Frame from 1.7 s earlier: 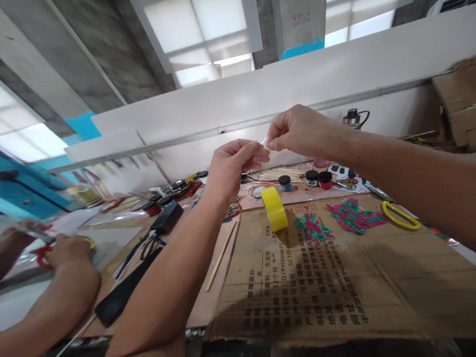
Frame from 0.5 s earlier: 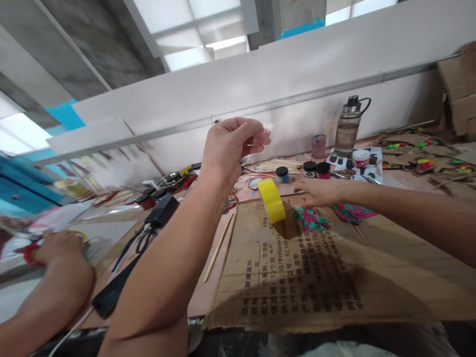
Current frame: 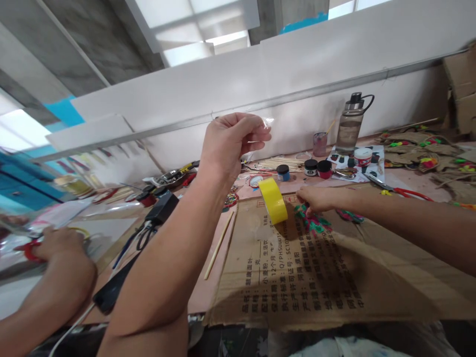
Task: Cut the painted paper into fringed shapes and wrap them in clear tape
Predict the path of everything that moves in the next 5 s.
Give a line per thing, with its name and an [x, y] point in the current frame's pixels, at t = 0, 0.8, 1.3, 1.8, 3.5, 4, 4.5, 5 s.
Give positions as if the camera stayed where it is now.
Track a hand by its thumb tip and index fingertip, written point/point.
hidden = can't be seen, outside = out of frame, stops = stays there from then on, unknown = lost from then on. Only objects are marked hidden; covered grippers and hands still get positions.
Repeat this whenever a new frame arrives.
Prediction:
yellow roll of clear tape: [273, 201] [273, 201] [273, 201] [273, 201] [271, 193] [281, 193] [291, 194] [301, 195]
pink and green fringed paper cutout: [313, 220] [322, 212] [318, 190] [307, 153] [275, 245] [289, 243] [304, 241] [319, 238]
left hand: [262, 120]/[260, 128] [264, 122]/[261, 129] [264, 123]/[262, 128] [267, 121]/[266, 124] [253, 118]/[253, 124] [221, 158]/[224, 158] [224, 190]/[224, 190] [226, 181]/[227, 182]
right hand: [309, 215]/[304, 208] [319, 197]/[313, 202] [322, 178]/[319, 181] [305, 151]/[318, 145] [276, 217]/[281, 211] unknown

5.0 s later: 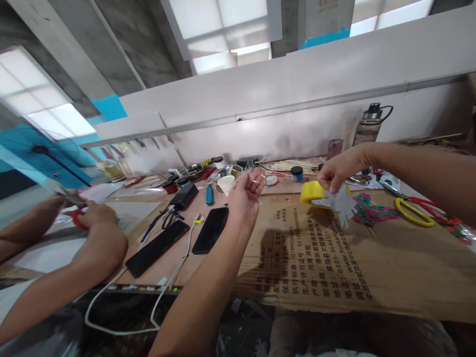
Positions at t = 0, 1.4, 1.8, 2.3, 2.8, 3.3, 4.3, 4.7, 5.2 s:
pink and green fringed paper cutout: [338, 204] hidden [358, 181] [347, 157] [350, 149] [346, 147] [371, 180] [402, 183] [394, 173]
left hand: [248, 173]/[249, 173] [339, 128]/[332, 133] [335, 123]/[330, 130] [336, 126]/[332, 132] [334, 126]/[329, 132] [337, 126]/[330, 133] [351, 136]/[341, 137] [356, 140]/[347, 144] [363, 181]/[353, 180]

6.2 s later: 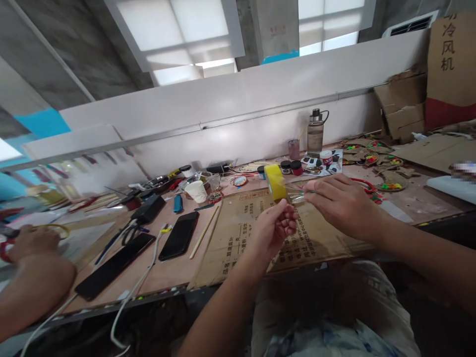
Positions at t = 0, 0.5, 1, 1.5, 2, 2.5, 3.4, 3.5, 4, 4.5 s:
yellow roll of clear tape: [274, 182] [274, 182] [273, 172] [273, 164] stops
pink and green fringed paper cutout: hidden hidden hidden [295, 164] hidden hidden [291, 170] [291, 168] [301, 182] [300, 170]
left hand: [288, 199]/[293, 212] [301, 220]/[296, 220] unknown
right hand: [313, 197]/[306, 200] [316, 208]/[307, 208] [310, 196]/[305, 197] [297, 168]/[293, 172] [291, 172]/[288, 175] [293, 176]/[290, 180] [292, 196]/[281, 168] [292, 190]/[284, 162] [303, 174]/[296, 163] [304, 170]/[303, 170]

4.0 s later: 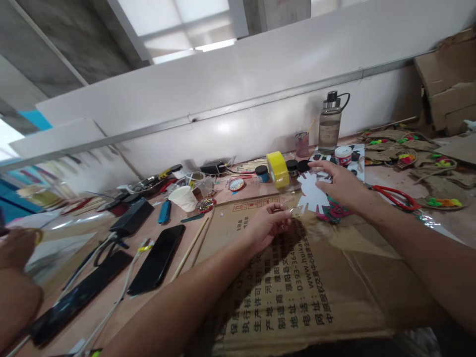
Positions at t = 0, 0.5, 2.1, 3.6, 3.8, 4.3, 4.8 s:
pink and green fringed paper cutout: [312, 193] [312, 178] [304, 199] [296, 210] stops
left hand: [295, 214]/[283, 210] [290, 217]/[283, 212] [295, 229]/[283, 217] [293, 236]/[276, 225] stops
right hand: [316, 184]/[307, 167] [318, 179]/[316, 178] [304, 199]/[302, 196] [297, 211]/[295, 208] [297, 211]/[294, 208] [298, 212]/[293, 209] [299, 212]/[290, 208]

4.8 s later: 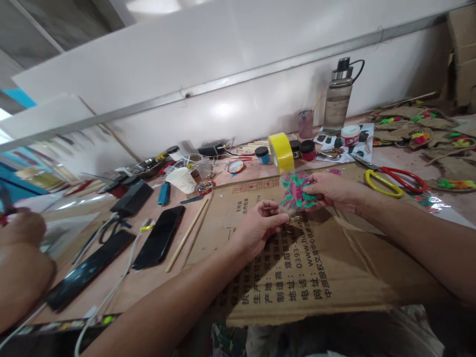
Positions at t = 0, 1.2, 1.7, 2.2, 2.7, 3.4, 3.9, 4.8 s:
left hand: [294, 218]/[276, 208] [292, 218]/[275, 208] [293, 219]/[275, 208] [293, 219]/[276, 207] [293, 219]/[276, 207] [292, 219]/[279, 207] [291, 221]/[282, 208] [293, 209]/[286, 209]
right hand: [301, 194]/[291, 189] [299, 194]/[294, 193] [299, 195]/[296, 191] [299, 193]/[293, 190] [298, 190]/[290, 187] [295, 185]/[289, 180] [290, 195]/[288, 187] [289, 192]/[288, 183]

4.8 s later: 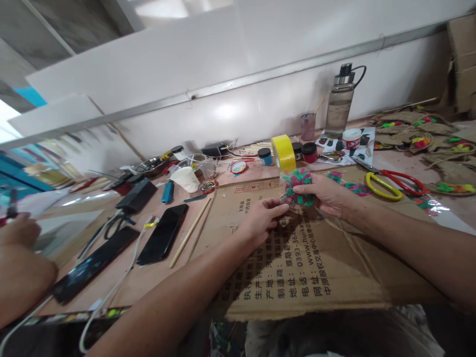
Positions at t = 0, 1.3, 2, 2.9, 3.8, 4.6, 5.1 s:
pink and green fringed paper cutout: [299, 190] [297, 191] [296, 188] [293, 182] [302, 194] [299, 192] [296, 189]
left hand: [295, 209]/[288, 209] [291, 183]/[289, 178] [292, 188]/[289, 172] [286, 181]/[284, 174] [296, 187]/[294, 179] [299, 192]/[294, 178] [295, 188]/[291, 173]

